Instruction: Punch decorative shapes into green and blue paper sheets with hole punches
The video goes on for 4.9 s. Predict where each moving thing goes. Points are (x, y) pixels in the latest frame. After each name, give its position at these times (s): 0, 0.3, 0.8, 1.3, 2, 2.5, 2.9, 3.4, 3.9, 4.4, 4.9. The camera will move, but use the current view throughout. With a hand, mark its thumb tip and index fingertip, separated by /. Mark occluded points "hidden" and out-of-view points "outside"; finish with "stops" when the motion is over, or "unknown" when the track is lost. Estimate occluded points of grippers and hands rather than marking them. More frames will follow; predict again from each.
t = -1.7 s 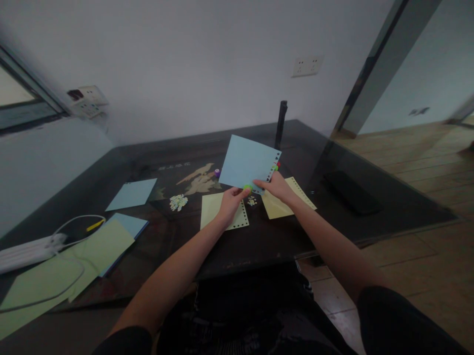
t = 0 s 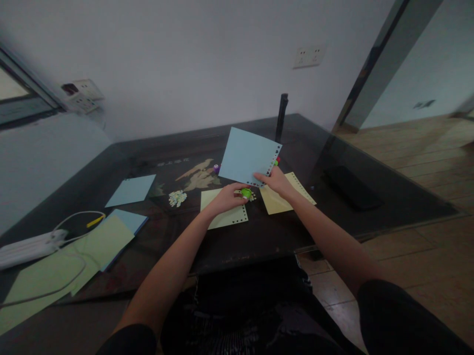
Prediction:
blue punched paper sheet: (250, 157) (248, 159) (252, 155) (278, 134) (286, 131) (284, 133) (277, 137) (258, 156) (262, 164) (279, 178) (284, 191)
green craft punch: (247, 193) (247, 193) (247, 191) (246, 186) (250, 172) (251, 169) stops
left hand: (248, 201)/(253, 189) (248, 201)/(254, 190) (248, 198)/(253, 186) (247, 188)/(249, 181) (252, 172)/(255, 171) unknown
right hand: (254, 175)/(253, 172) (255, 175)/(252, 171) (256, 172)/(254, 170) (274, 156)/(275, 153) (280, 153)/(281, 151) (278, 154)/(278, 152) (274, 157)/(275, 155) (265, 172)/(263, 169) (280, 158)/(282, 158) (293, 170)/(294, 167) (297, 181)/(298, 180)

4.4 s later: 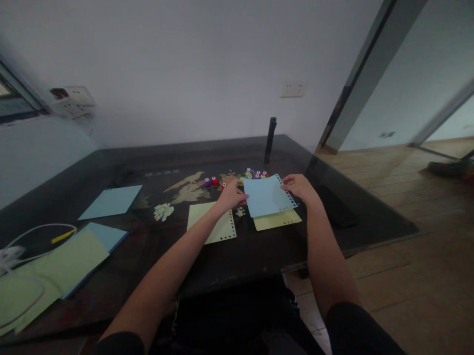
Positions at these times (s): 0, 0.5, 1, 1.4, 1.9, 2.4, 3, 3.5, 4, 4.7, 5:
blue punched paper sheet: (267, 195) (272, 208) stops
green punched paper sheet: (212, 222) (212, 222) (212, 222) (212, 222) (212, 222) (212, 222) (212, 222) (212, 222) (210, 221) (209, 220) (207, 207)
left hand: (248, 196)/(246, 186) (252, 207)/(252, 200) (252, 209)/(252, 204) (252, 208)/(252, 206) (252, 209)/(253, 208) (252, 209)/(253, 208) (195, 199)/(197, 199) (200, 214)/(200, 204) (198, 212)/(198, 204) (193, 201)/(192, 202) (188, 193)/(186, 193)
right hand: (281, 188)/(281, 185) (284, 198)/(285, 196) (284, 201)/(284, 199) (285, 201)/(286, 200) (286, 202)/(286, 201) (285, 202)/(285, 197) (243, 199)/(242, 198) (226, 208)/(223, 200) (226, 207)/(225, 199) (224, 201)/(222, 194) (220, 197)/(220, 195)

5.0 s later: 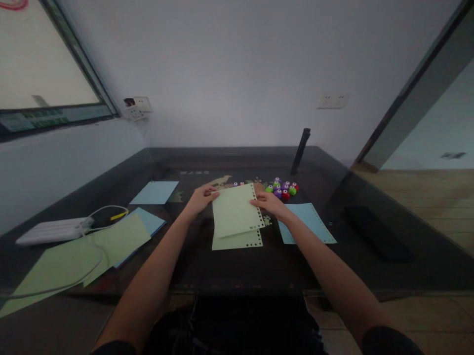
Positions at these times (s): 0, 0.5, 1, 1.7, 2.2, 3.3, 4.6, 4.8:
green punched paper sheet: (237, 210) (240, 197) (237, 191) (209, 175) (213, 175) (242, 186) stops
purple craft punch: (236, 184) (236, 184) (236, 184) (236, 184) hidden (264, 211) stops
left hand: (220, 194)/(218, 194) (232, 202)/(232, 199) (234, 205)/(234, 200) (217, 188)/(218, 185) (220, 189)/(221, 188) (243, 204)/(243, 199) (246, 210)/(245, 201) (247, 211)/(246, 200)
right hand: (249, 203)/(248, 201) (252, 198)/(252, 198) (253, 193)/(253, 198) (242, 185)/(241, 186) (236, 187)/(235, 188) (264, 214)/(262, 205) (266, 210)/(267, 207) (267, 211)/(268, 207)

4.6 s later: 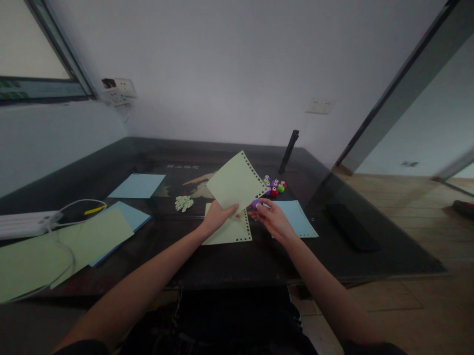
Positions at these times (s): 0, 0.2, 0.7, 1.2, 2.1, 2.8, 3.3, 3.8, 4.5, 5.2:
left hand: (237, 205)/(236, 196) (238, 207)/(237, 196) (241, 210)/(240, 197) stops

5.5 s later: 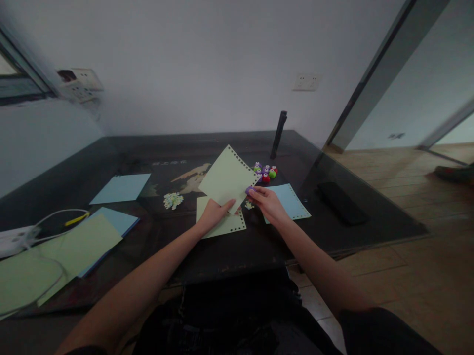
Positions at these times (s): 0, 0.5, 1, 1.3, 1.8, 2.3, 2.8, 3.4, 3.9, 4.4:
green punched paper sheet: (229, 178) (224, 176) (223, 176) (223, 176) (224, 176) (224, 176) (223, 176) (218, 174) stops
purple craft punch: (250, 190) (254, 190) (256, 190) (256, 193) (257, 192) (256, 191) (255, 192) (272, 171) (279, 174) (279, 176)
right hand: (249, 191)/(249, 190) (256, 183)/(250, 193) (258, 182)/(252, 193) (248, 194)/(250, 194) (254, 188)/(253, 191) (254, 188)/(254, 192) (253, 188)/(253, 191) (266, 176)/(269, 166) (273, 175)/(276, 175) (273, 180)/(275, 177)

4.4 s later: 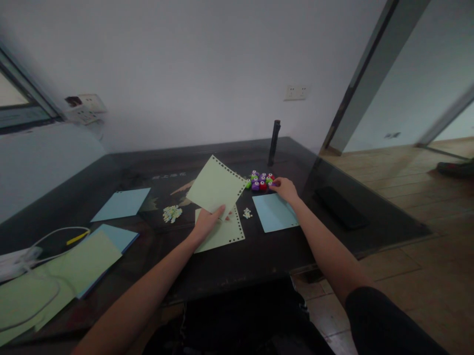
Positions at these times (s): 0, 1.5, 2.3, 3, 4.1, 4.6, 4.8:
green punched paper sheet: (216, 185) (233, 194) (255, 190) (279, 210) stops
left hand: (224, 206)/(226, 207) (217, 199)/(218, 204) (236, 193)/(229, 191) (260, 211)/(259, 208) (258, 209)/(257, 208) (256, 212)/(255, 208) (256, 212)/(255, 208)
right hand: (270, 187)/(272, 184) (250, 194)/(253, 194) (270, 183)/(272, 183) (291, 203)/(291, 199) (293, 201)/(293, 199) stops

